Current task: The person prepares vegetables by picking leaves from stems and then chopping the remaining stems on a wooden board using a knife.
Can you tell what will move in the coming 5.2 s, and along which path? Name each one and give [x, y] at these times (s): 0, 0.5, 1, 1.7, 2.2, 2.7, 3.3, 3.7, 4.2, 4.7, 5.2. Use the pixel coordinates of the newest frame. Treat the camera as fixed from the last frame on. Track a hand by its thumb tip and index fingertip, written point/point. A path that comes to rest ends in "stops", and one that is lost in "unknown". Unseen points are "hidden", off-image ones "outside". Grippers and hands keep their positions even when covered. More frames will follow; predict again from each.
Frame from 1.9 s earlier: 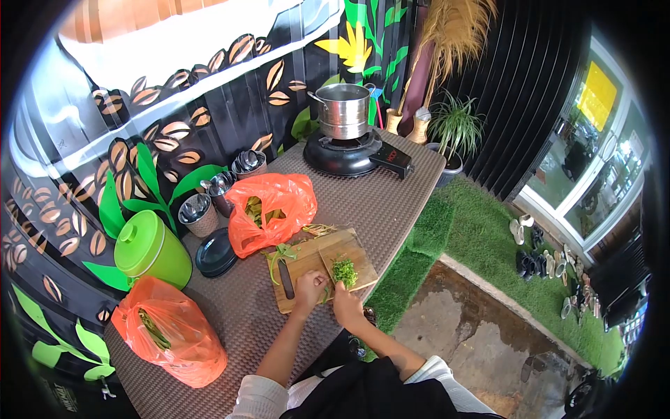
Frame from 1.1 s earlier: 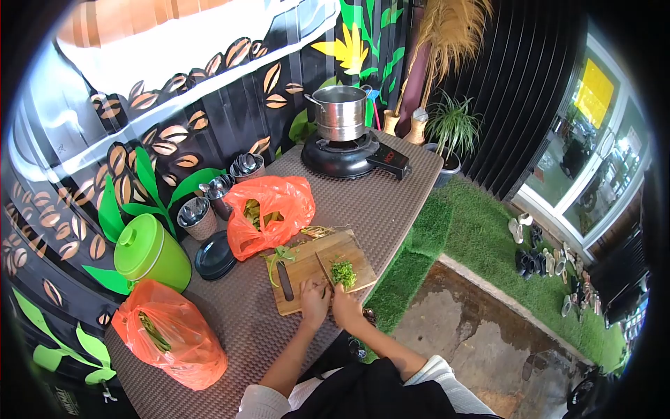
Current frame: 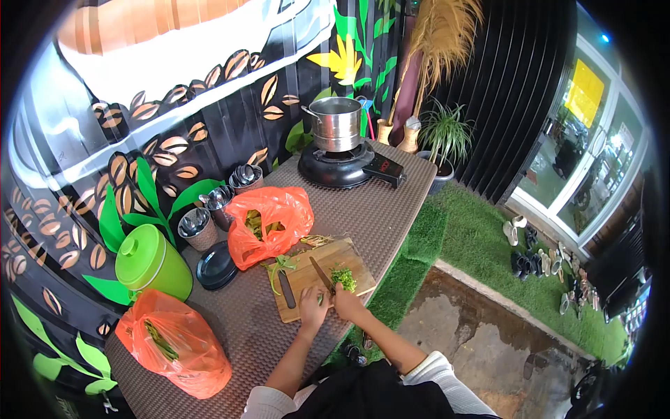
right hand: [334, 297]/[339, 290] [334, 296]/[338, 289] [330, 301]/[333, 294] [327, 297]/[332, 290] [327, 300]/[333, 293] [325, 306]/[331, 300] [340, 302]/[347, 294] [340, 307]/[348, 300] [337, 307]/[343, 301] stops

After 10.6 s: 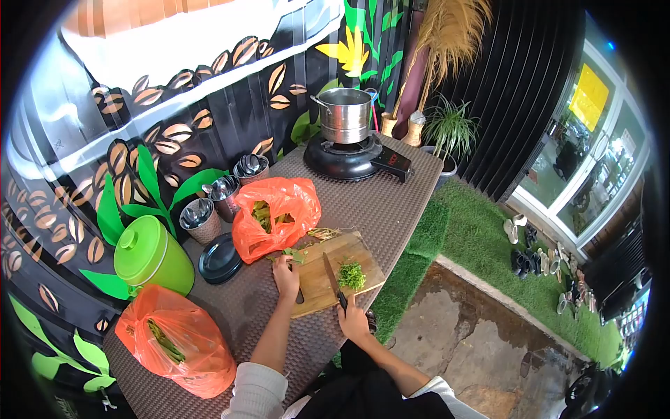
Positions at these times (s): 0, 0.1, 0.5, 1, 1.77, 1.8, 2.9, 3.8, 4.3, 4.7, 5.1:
long green vegetable stem: [290, 259] [289, 258] [287, 257] [301, 269] [319, 285] [320, 285] [324, 289] stops
left hand: [294, 261]/[291, 257] [291, 259]/[288, 255] [286, 257]/[285, 257] [305, 276]/[305, 273] [325, 284]/[323, 281] [327, 284]/[324, 281] [328, 285]/[326, 283] [328, 286]/[326, 283] [326, 286]/[324, 283] [334, 285]/[332, 279] [329, 289]/[328, 285]

